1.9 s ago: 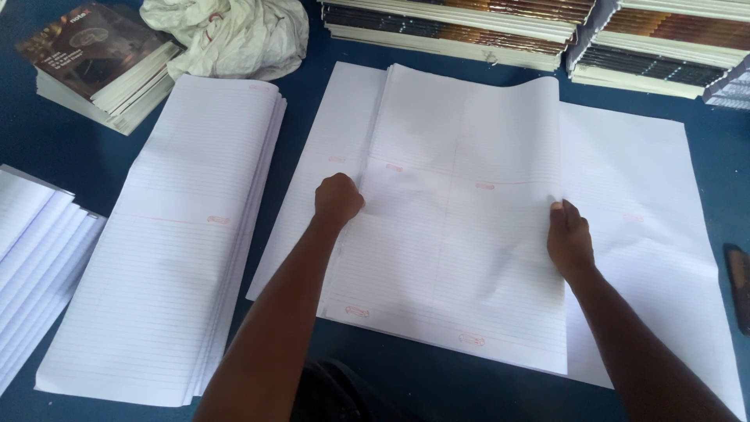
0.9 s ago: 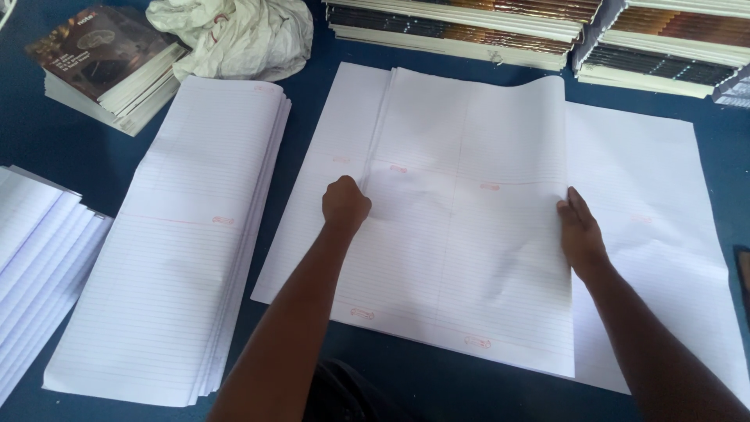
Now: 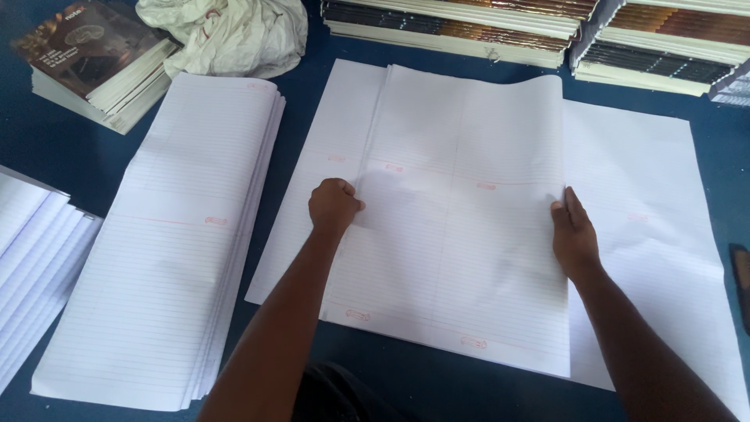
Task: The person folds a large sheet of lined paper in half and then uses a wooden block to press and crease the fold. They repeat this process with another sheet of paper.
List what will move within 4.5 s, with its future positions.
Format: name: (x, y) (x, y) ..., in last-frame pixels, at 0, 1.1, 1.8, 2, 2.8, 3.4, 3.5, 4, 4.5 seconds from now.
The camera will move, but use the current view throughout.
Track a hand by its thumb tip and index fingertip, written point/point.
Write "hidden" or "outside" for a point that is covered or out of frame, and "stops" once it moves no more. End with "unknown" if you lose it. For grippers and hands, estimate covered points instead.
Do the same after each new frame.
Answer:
dark wooden block: (742, 286) (742, 286) (742, 286) (742, 286) outside outside outside (615, 249) (604, 222)
left hand: (363, 205)/(353, 197) (364, 197)/(371, 176) (423, 238)/(388, 181) (423, 236)/(404, 168) (421, 236)/(429, 176) (434, 237)/(448, 186) (451, 249)/(446, 187) (456, 260)/(443, 188) (460, 262)/(446, 186)
right hand: (556, 203)/(570, 190) (529, 209)/(560, 184) (516, 220)/(556, 192) (548, 217)/(560, 199) (749, 272)/outside outside (741, 245)/(727, 238) (577, 251)/(559, 218) (574, 232)/(555, 203)

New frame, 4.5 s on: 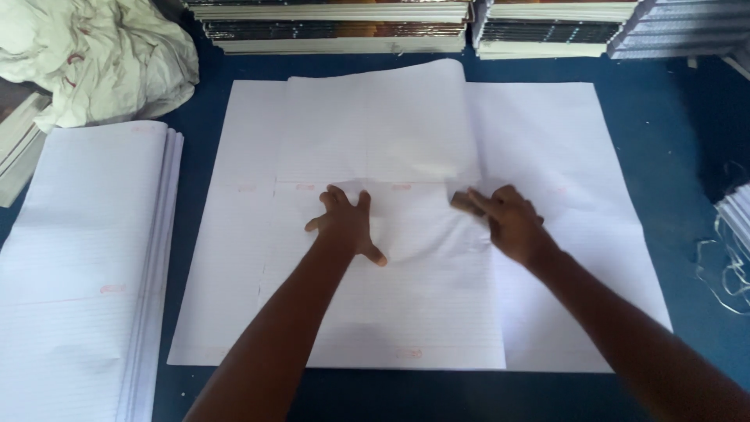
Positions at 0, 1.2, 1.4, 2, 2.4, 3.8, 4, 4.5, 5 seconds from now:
dark wooden block: (487, 211) (471, 98) (470, 84) (467, 85) (474, 131) (497, 333) (501, 352) (502, 355) (502, 359)
right hand: (489, 216)/(465, 192) (476, 106)/(464, 83) (476, 93)/(466, 69) (476, 95)/(463, 71) (479, 141)/(464, 117) (500, 332)/(465, 307) (505, 353)/(467, 328) (505, 356)/(468, 332) (504, 361)/(469, 333)

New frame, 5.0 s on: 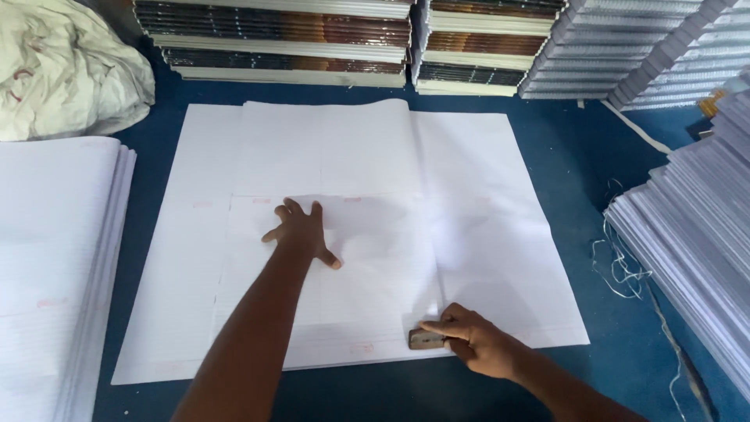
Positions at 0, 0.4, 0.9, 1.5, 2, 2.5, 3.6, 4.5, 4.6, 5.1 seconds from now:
folded bunch of lined paper: (329, 223) (331, 222) (333, 222) (337, 218) (341, 217) (339, 210) (340, 219) stops
dark wooden block: (443, 339) (443, 338) (443, 331) (437, 265) (425, 167) (421, 128) (429, 199) (452, 332) (453, 334) (512, 261)
left hand: (340, 269)/(313, 205) (339, 270)/(314, 206) (342, 267)/(315, 205) (346, 268)/(319, 201) (348, 270)/(322, 202) (348, 268)/(321, 200) (347, 271)/(321, 203) (346, 267)/(319, 205) (347, 267)/(317, 207) (275, 244)/(260, 231)
right hand: (448, 347)/(416, 325) (448, 346)/(415, 325) (450, 338)/(416, 317) (441, 271)/(418, 250) (426, 171)/(412, 149) (422, 129)/(414, 112) (432, 204)/(413, 185) (454, 339)/(423, 320) (458, 340)/(426, 323) (502, 269)/(503, 241)

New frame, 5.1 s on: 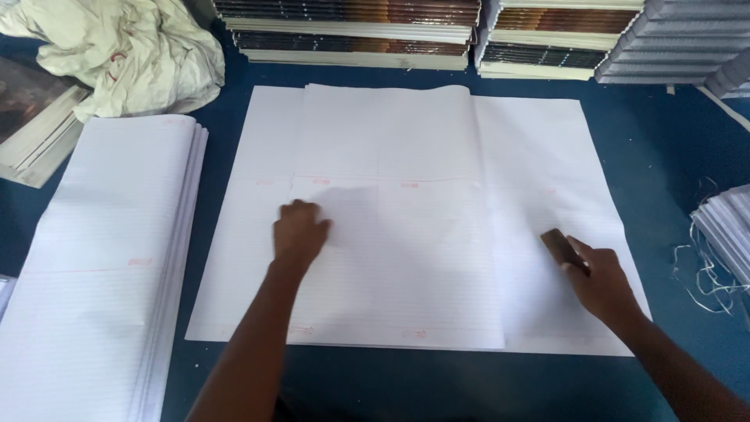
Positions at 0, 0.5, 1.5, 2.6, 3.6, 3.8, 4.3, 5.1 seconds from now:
dark wooden block: (574, 261) (583, 275) stops
left hand: (328, 225)/(313, 212) (298, 223)/(287, 230) (298, 224)/(286, 215) (326, 227)/(324, 227) (328, 224)/(332, 218) (328, 216)/(332, 221) (343, 219)/(334, 219) (343, 220)/(333, 220)
right hand: (562, 269)/(564, 239) (491, 223)/(504, 219) (473, 198)/(483, 211) (387, 213)/(380, 200) (384, 214)/(420, 176) (382, 217)/(420, 177) (379, 220)/(416, 177) (378, 223)/(414, 179)

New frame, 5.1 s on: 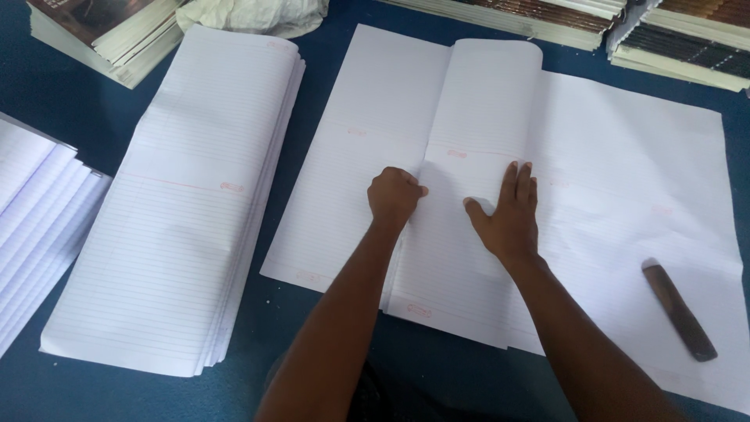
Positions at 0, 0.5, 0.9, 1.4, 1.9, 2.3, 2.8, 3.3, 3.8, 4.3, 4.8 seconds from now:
folded bunch of lined paper: (472, 191) (471, 192) (470, 188) (474, 187) (469, 182) (471, 183) (470, 183) (470, 185) (474, 180) (475, 178) (477, 174)
dark wooden block: (679, 312) (679, 312) (679, 312) (679, 312) (679, 312) (679, 312) (643, 274) (512, 241) (525, 164) (530, 112) (538, 78)
left hand: (426, 191)/(414, 188) (424, 189)/(412, 186) (426, 191)/(426, 163) (458, 196)/(436, 156) (475, 199)/(458, 159) (479, 200)/(461, 159) (479, 199)/(461, 159) (477, 199)/(458, 159) (480, 202)/(463, 161) (482, 203)/(465, 160) (483, 201)/(470, 160)
right hand: (465, 203)/(517, 165) (463, 206)/(516, 165) (461, 206)/(509, 169) (464, 205)/(509, 172) (544, 222)/(550, 189) (668, 303)/(687, 276) (631, 280)/(629, 271) (505, 248)/(498, 218) (518, 173)/(513, 148) (522, 119)/(522, 95) (531, 82)/(536, 60)

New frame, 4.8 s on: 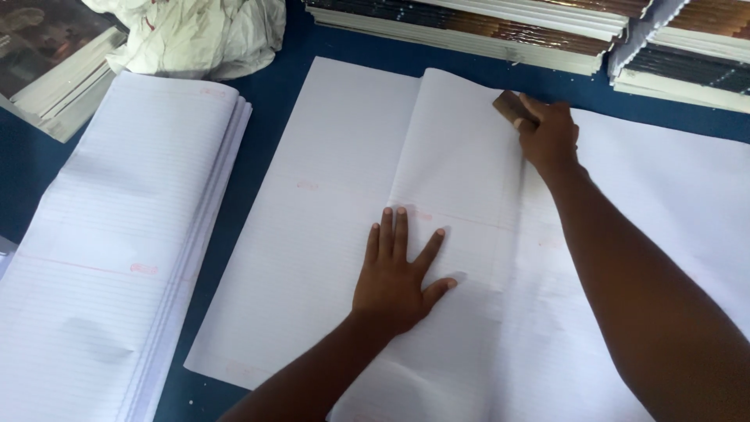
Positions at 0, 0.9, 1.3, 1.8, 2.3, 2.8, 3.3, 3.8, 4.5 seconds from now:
folded bunch of lined paper: (448, 246) (455, 245) (446, 251) (446, 254) (446, 253) (443, 258) (442, 263) (455, 272) (435, 245)
dark wooden block: (524, 121) (524, 123) (514, 203) (495, 345) (500, 357) (500, 356) outside outside (496, 327)
large flat lined paper sheet: (531, 260) (531, 260) (531, 260) (531, 260) (531, 260) (531, 260) (531, 260) (549, 306) (535, 290)
left hand: (455, 281)/(440, 227) (454, 277)/(436, 223) (453, 277)/(427, 220) (443, 269)/(425, 222) (392, 292)/(364, 266) (379, 326)/(355, 323) (380, 325)/(357, 320) (379, 325)/(355, 314) (381, 319)/(355, 306)
right hand: (517, 121)/(523, 97) (518, 127)/(521, 100) (507, 204)/(505, 173) (490, 323)/(483, 288) (492, 331)/(485, 295) (492, 333)/(488, 297) (485, 384)/(478, 357) (485, 386)/(488, 351) (484, 308)/(485, 277)

